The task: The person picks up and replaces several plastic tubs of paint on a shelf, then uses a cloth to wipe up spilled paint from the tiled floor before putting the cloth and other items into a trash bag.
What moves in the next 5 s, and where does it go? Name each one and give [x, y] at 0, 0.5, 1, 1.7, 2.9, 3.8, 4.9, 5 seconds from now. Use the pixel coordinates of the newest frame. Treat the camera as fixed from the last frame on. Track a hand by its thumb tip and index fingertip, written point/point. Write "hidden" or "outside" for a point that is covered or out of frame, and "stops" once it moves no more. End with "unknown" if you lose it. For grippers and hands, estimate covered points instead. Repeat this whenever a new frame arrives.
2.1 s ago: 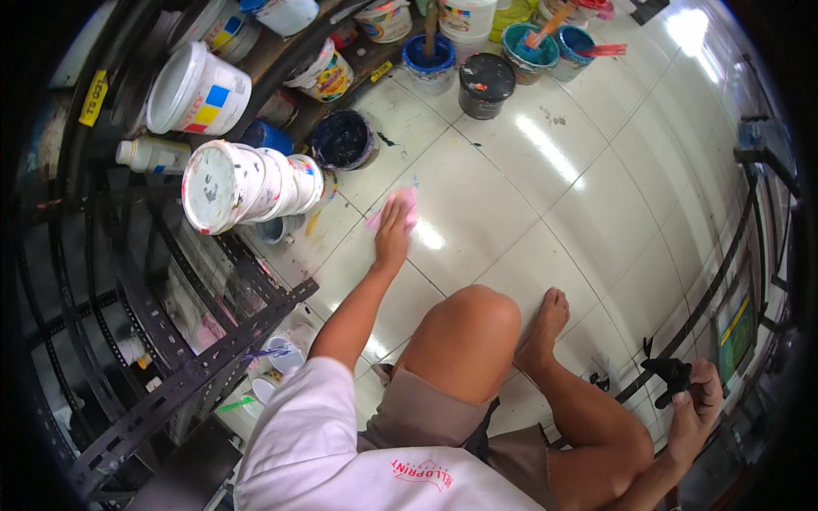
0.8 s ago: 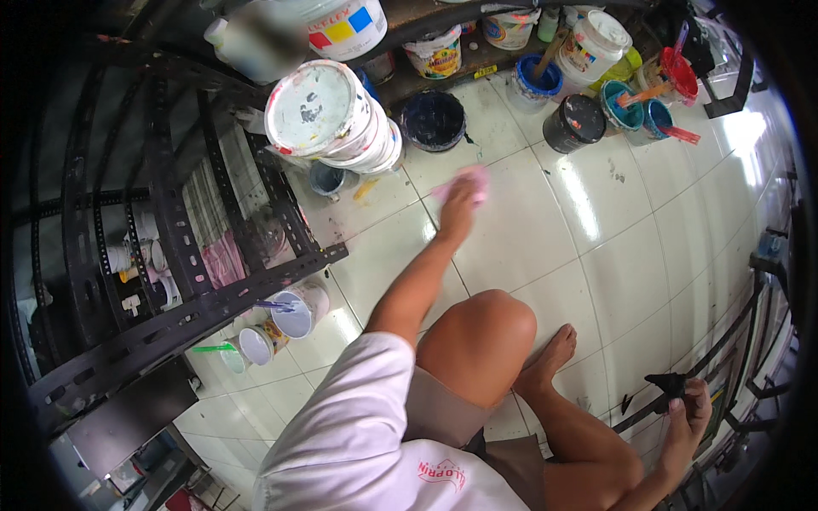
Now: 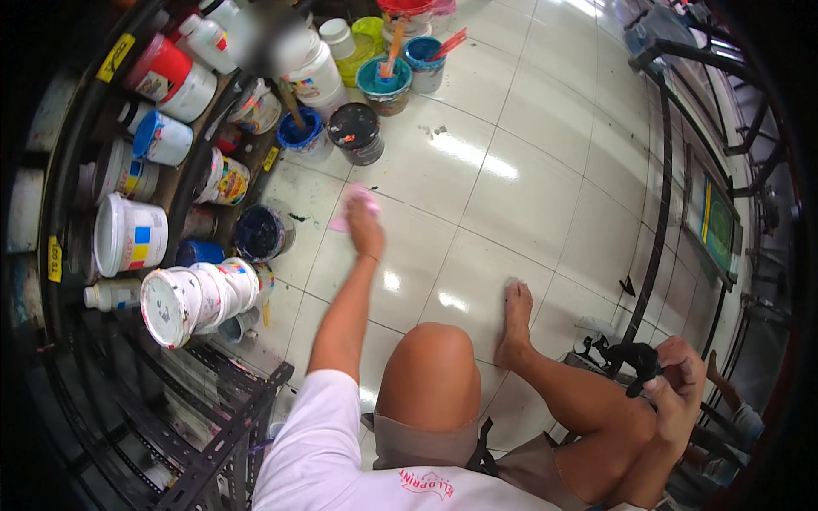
pink wiping cloth: [354, 207] [323, 211] [428, 188] [427, 158] [434, 106] [574, 140] [573, 117] [585, 136]
crumpled black scrap: [633, 363] [696, 340] [544, 323] [593, 242] [593, 216] [591, 214] [591, 217] [627, 203]
left hand: [372, 214]/[364, 196] [346, 215]/[343, 196] [422, 203]/[436, 183] [414, 163]/[423, 153] [445, 122]/[437, 108] [554, 141]/[561, 130] [556, 112]/[562, 101] [559, 130]/[568, 121]
right hand: [642, 385]/[657, 369] [701, 351]/[705, 342] [549, 318]/[553, 315] [592, 240]/[596, 242] [591, 216]/[596, 213] [585, 211]/[591, 213] [587, 210]/[593, 212] [615, 193]/[619, 197]

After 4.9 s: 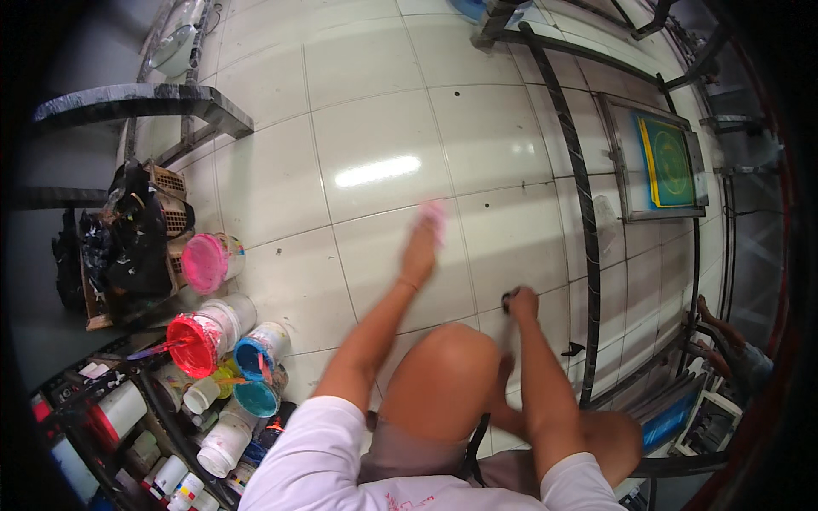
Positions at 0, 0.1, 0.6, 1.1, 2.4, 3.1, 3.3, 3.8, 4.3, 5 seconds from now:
pink wiping cloth: [433, 222] [459, 239] [353, 129] [263, 227] [437, 172] [362, 308] [360, 359] outside hidden hidden
crumpled black scrap: [509, 301] [545, 262] [600, 226] [561, 249] [540, 311] [519, 285] [544, 323] outside hidden hidden
left hand: [411, 234]/[410, 211] [425, 258]/[430, 234] [364, 153]/[356, 135] [281, 234]/[263, 226] [424, 191]/[430, 174] [358, 313]/[359, 309] [344, 365]/[352, 357] outside unknown
right hand: [501, 298]/[510, 292] [527, 260]/[534, 256] [600, 226]/[601, 220] [561, 242]/[563, 238] [540, 310]/[543, 304] [520, 288]/[518, 282] [541, 318]/[543, 311] outside unknown

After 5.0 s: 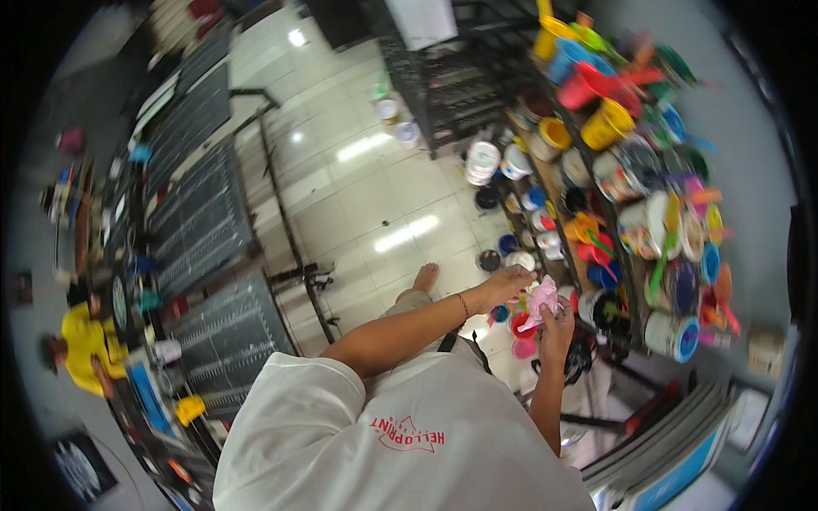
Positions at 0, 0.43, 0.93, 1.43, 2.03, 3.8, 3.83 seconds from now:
pink wiping cloth: [541, 303] [446, 200] [386, 145] [388, 110] [407, 126] [416, 155] [416, 155]
lavender paint tub with purple spatula: [408, 133] [408, 133] [408, 133] [408, 133] [407, 133] [445, 173] [445, 173]
left hand: [536, 277]/[532, 280] [436, 174]/[423, 172] [331, 148]/[349, 166] [336, 156]/[338, 159] [401, 138]/[409, 133] [389, 121]/[394, 119] [391, 121]/[396, 120]
right hand: [542, 305]/[551, 296] [445, 200]/[441, 188] [383, 142]/[391, 140] [387, 108]/[398, 103] [408, 130]/[417, 117] [411, 157]/[434, 150] [411, 157]/[434, 150]

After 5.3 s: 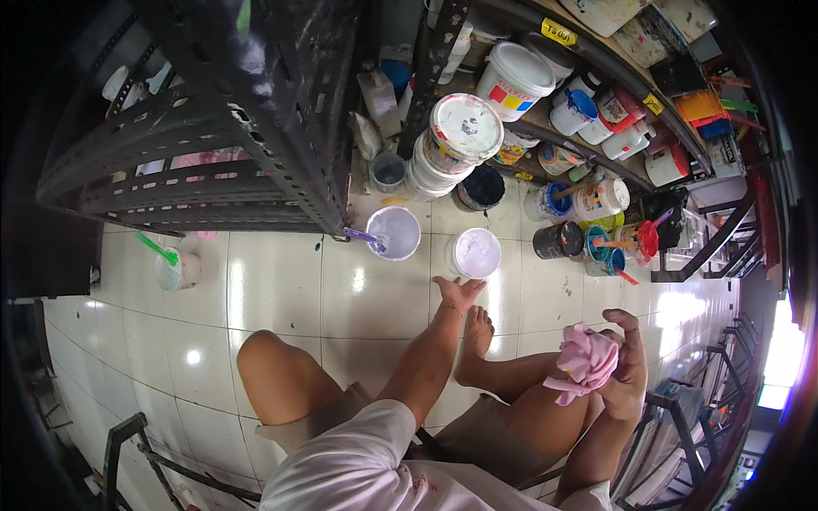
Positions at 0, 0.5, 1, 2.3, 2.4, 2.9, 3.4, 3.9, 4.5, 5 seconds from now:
pink wiping cloth: [584, 362] [564, 314] [524, 336] [545, 286] [589, 298] [647, 328] [641, 273] [700, 415] hidden hidden
mint paint tub with green spatula: [178, 270] [178, 270] [178, 270] [344, 304] [383, 312] [514, 250] stops
left hand: [431, 278]/[460, 280] [420, 276]/[448, 275] [179, 311]/[191, 300] [303, 286]/[333, 295] [340, 294]/[367, 303] [440, 280]/[461, 282] [504, 316]/[494, 336] [698, 398]/[661, 409] unknown
right hand: [590, 377]/[609, 311] [573, 330]/[578, 266] [531, 329]/[518, 299] [562, 318]/[554, 222] [615, 332]/[599, 239] [660, 348]/[656, 298] [646, 286]/[639, 272] [706, 422]/[689, 418] unknown

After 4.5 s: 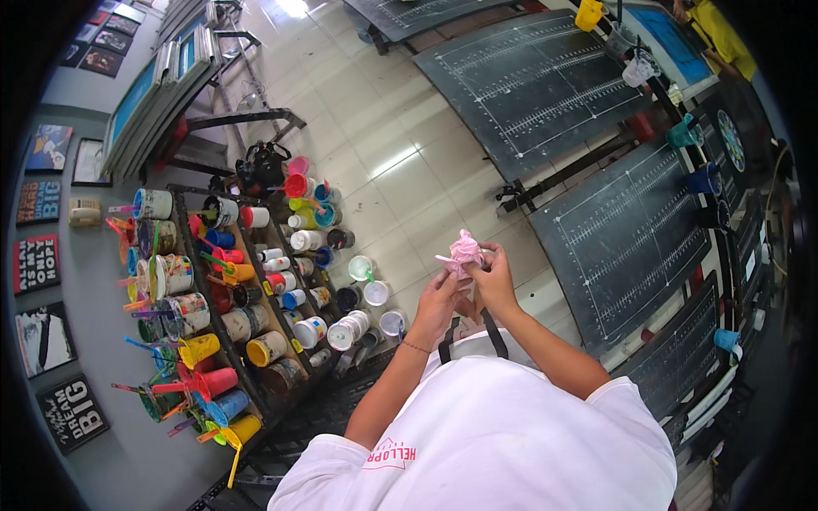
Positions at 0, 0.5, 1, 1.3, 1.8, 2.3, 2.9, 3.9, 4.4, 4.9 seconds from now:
pink wiping cloth: [463, 253] [442, 231] [399, 218] [393, 222] [421, 210] [428, 200] [415, 231] [317, 190] [450, 175] [639, 385]
small black tape scrap: [488, 156] [488, 156] [488, 156] [488, 156] [478, 165] [427, 193] [415, 217] [306, 198] [450, 192] [640, 407]
white rag with black strips: [507, 195] [507, 195] [507, 195] [507, 195] [507, 195] [507, 195] [488, 191] [491, 196] [581, 314] [557, 469]
left hand: [453, 273]/[461, 264] [434, 240]/[437, 233] [394, 225]/[396, 222] [389, 226]/[392, 224] [416, 213]/[419, 214] [430, 200]/[432, 199] [414, 230]/[416, 230] [313, 197]/[316, 186] [443, 181]/[454, 166] [640, 383]/[643, 380]
right hand: [467, 264]/[480, 246] [448, 240]/[458, 226] [459, 214]/[474, 211] [485, 196]/[494, 190] [480, 173]/[483, 169] [433, 202]/[433, 201] [494, 190]/[498, 182] [507, 175]/[498, 180] [616, 316]/[590, 300] [577, 479]/[570, 464]

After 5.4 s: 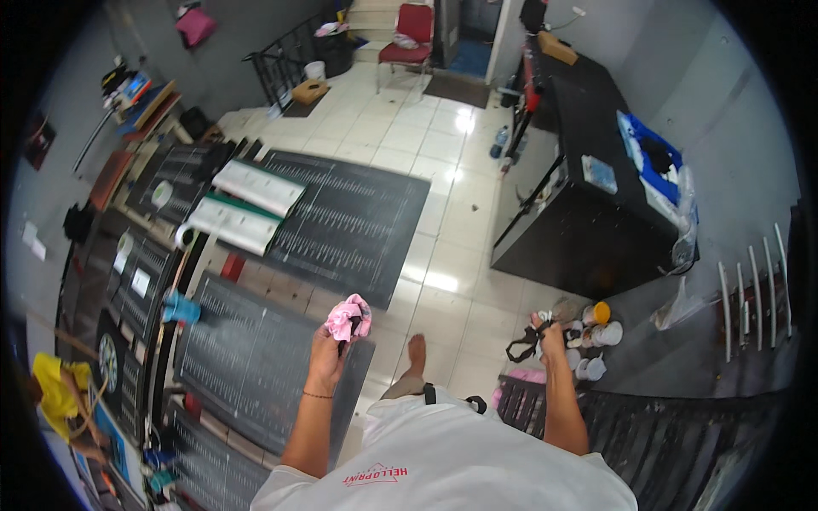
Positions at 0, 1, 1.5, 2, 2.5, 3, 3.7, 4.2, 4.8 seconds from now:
pink wiping cloth: [349, 318] [391, 113] [372, 47] [335, 42] [324, 25] [324, 35] stops
small black tape scrap: [354, 324] [395, 117] [376, 50] [337, 46] hidden hidden hidden hidden hidden
white rag with black strips: [532, 336] [484, 129] [433, 69] [399, 36] [391, 34] [397, 64] [415, 83] hidden hidden
left hand: [347, 324]/[351, 312] [390, 117]/[389, 118] [370, 50]/[371, 51] [335, 44]/[335, 46] [325, 28]/[322, 31] [328, 38]/[322, 36] [315, 33]/[319, 37] [312, 52]/[316, 56] [312, 48]/[313, 52]
right hand: [532, 314]/[531, 322] [476, 109]/[478, 118] [493, 132]/[494, 135] [393, 27]/[396, 31] [387, 28]/[386, 31] [393, 61]/[394, 62] [412, 77]/[421, 80] [353, 31]/[357, 34] [341, 29]/[342, 29]

